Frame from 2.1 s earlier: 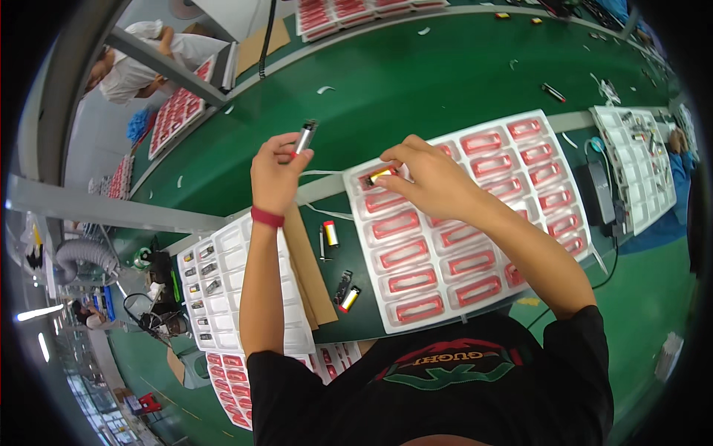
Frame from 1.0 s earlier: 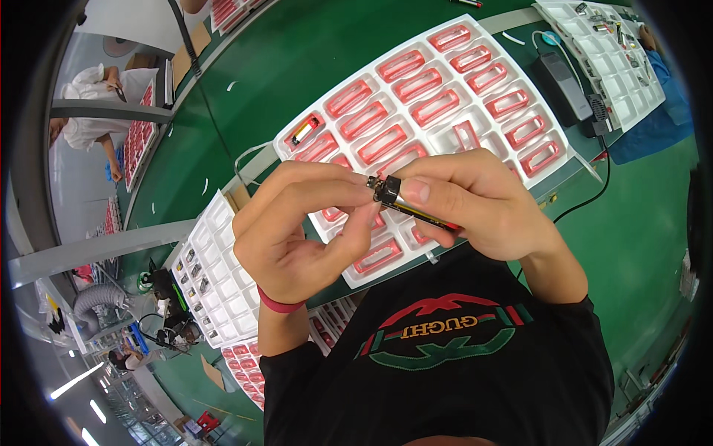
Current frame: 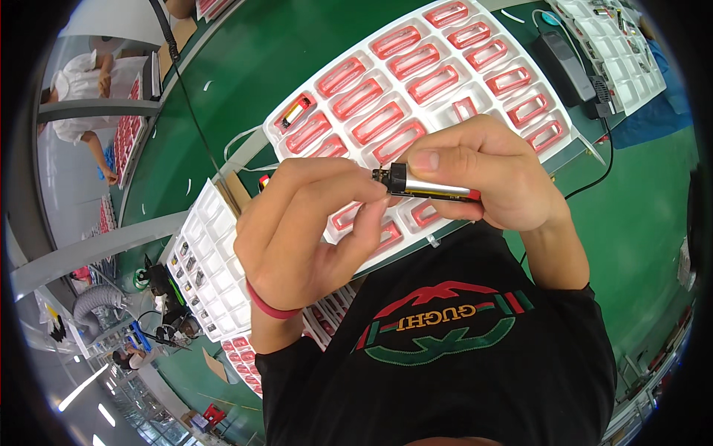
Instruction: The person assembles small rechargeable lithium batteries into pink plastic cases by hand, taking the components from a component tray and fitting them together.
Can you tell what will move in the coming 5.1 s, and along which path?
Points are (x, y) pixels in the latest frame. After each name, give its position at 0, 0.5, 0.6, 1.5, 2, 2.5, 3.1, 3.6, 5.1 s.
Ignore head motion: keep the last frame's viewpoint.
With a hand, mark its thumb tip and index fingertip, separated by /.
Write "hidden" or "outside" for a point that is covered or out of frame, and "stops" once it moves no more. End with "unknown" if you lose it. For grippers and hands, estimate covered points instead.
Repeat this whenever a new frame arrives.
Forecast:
silver battery module with red cap: (428, 187) (437, 189) (439, 189) (485, 101) (492, 90) (476, 77) (429, 117) (412, 134) (400, 134)
pink plastic case: (341, 76) (341, 76) (341, 76) (344, 73) (338, 66) (373, 121) (410, 132) (411, 138) (406, 138)
left hand: (369, 197)/(367, 183) (365, 203)/(365, 183) (368, 201)/(368, 184) (332, 81)/(325, 64) (338, 76)/(334, 53) (380, 142)/(336, 107) (410, 149)/(407, 87) (411, 160)/(409, 98) (402, 164)/(395, 101)
right hand: (414, 157)/(428, 210) (422, 160)/(444, 214) (423, 161)/(447, 215) (494, 118)/(477, 87) (521, 102)/(489, 75) (503, 106)/(478, 73) (460, 124)/(458, 81) (440, 133)/(436, 96) (418, 136)/(446, 100)

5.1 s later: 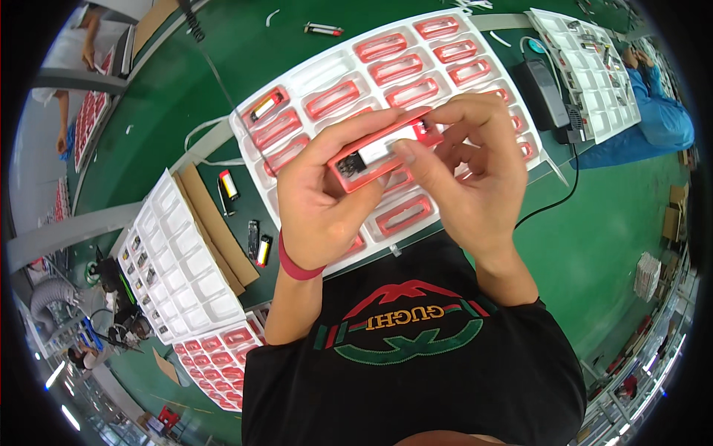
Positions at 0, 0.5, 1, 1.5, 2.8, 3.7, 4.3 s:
silver battery module with red cap: (384, 147) (376, 167) (419, 144) (514, 86) (440, 209) (354, 200) (357, 123)
pink plastic case: (384, 151) (363, 170) (373, 155) (400, 120) (406, 241) (317, 236) (275, 202)
left hand: (380, 178)/(384, 113) (381, 179)/(370, 134) (396, 173)/(379, 139) (455, 101)/(443, 81) (405, 223)/(410, 220) (326, 214)/(321, 196) (250, 231)/(244, 187)
right hand: (403, 151)/(436, 119) (393, 176)/(396, 147) (434, 154)/(433, 127) (542, 97)/(513, 77) (446, 201)/(436, 212) (366, 185)/(366, 211) (369, 128)/(361, 94)

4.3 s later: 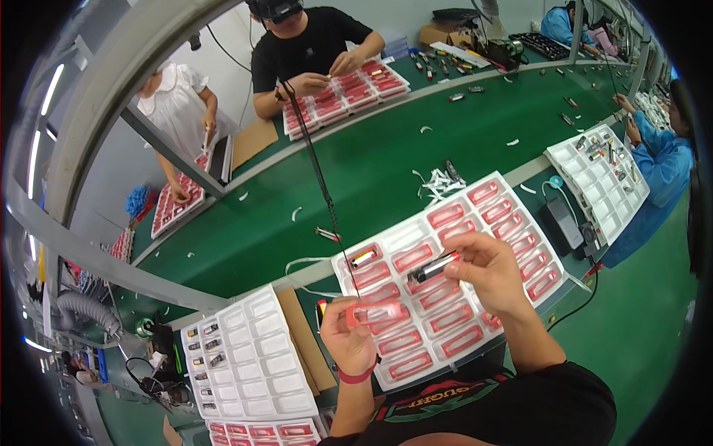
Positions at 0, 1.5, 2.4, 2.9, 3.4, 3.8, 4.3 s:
silver battery module with red cap: (436, 266) (394, 276) (408, 311) (414, 324) (409, 322) (413, 316) (420, 315)
pink plastic case: (377, 314) (394, 276) (410, 314) (417, 329) (417, 333) (423, 328) (425, 324)
left hand: (360, 330)/(351, 302) (387, 298)/(370, 268) (401, 310)/(372, 284) (407, 329)/(382, 304) (412, 325)/(394, 298) (411, 322)/(403, 298) (406, 315)/(394, 296)
right hand: (443, 269)/(438, 249) (399, 274)/(418, 241) (428, 326)/(431, 307) (436, 328)/(439, 308) (427, 329)/(434, 303) (434, 327)/(435, 304) (445, 315)/(444, 296)

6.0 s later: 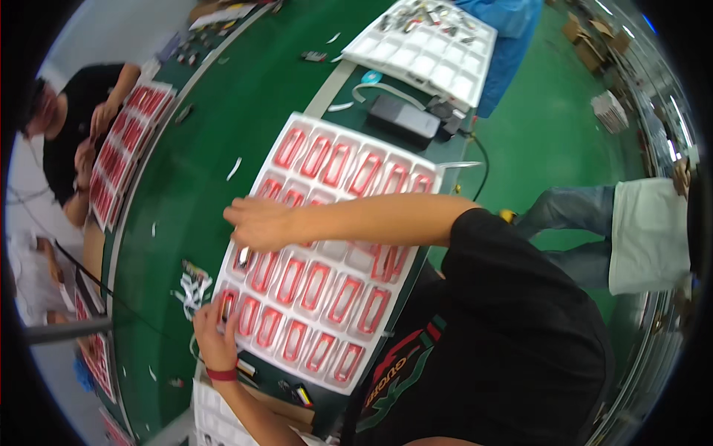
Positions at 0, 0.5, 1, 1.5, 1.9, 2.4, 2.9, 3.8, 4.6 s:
silver battery module with red cap: (243, 255) (252, 239) stops
pink plastic case: (243, 256) (253, 240) stops
silver battery module with red cap: (176, 382) (188, 353) (202, 322) (334, 295) (348, 299) (362, 288) (398, 251) (337, 312) (299, 327)
pink plastic case: (269, 191) (269, 191) (269, 191) (269, 191) (269, 191) (269, 191) (275, 183) (274, 302) (304, 315)
left hand: (229, 317)/(215, 298) (168, 362)/(165, 370) (192, 326)/(180, 315) (324, 321)/(301, 305) (333, 329)/(316, 314) (344, 306)/(333, 285) (267, 196)/(261, 182) (285, 314)/(245, 308) (320, 316)/(287, 308)
right hand: (250, 242)/(247, 233) (333, 287)/(313, 273) (337, 314)/(313, 293) (347, 305)/(329, 281) (358, 310)/(341, 285) (387, 295)/(361, 276) (408, 264)/(390, 246) (381, 246)/(357, 213) (322, 299)/(307, 279)

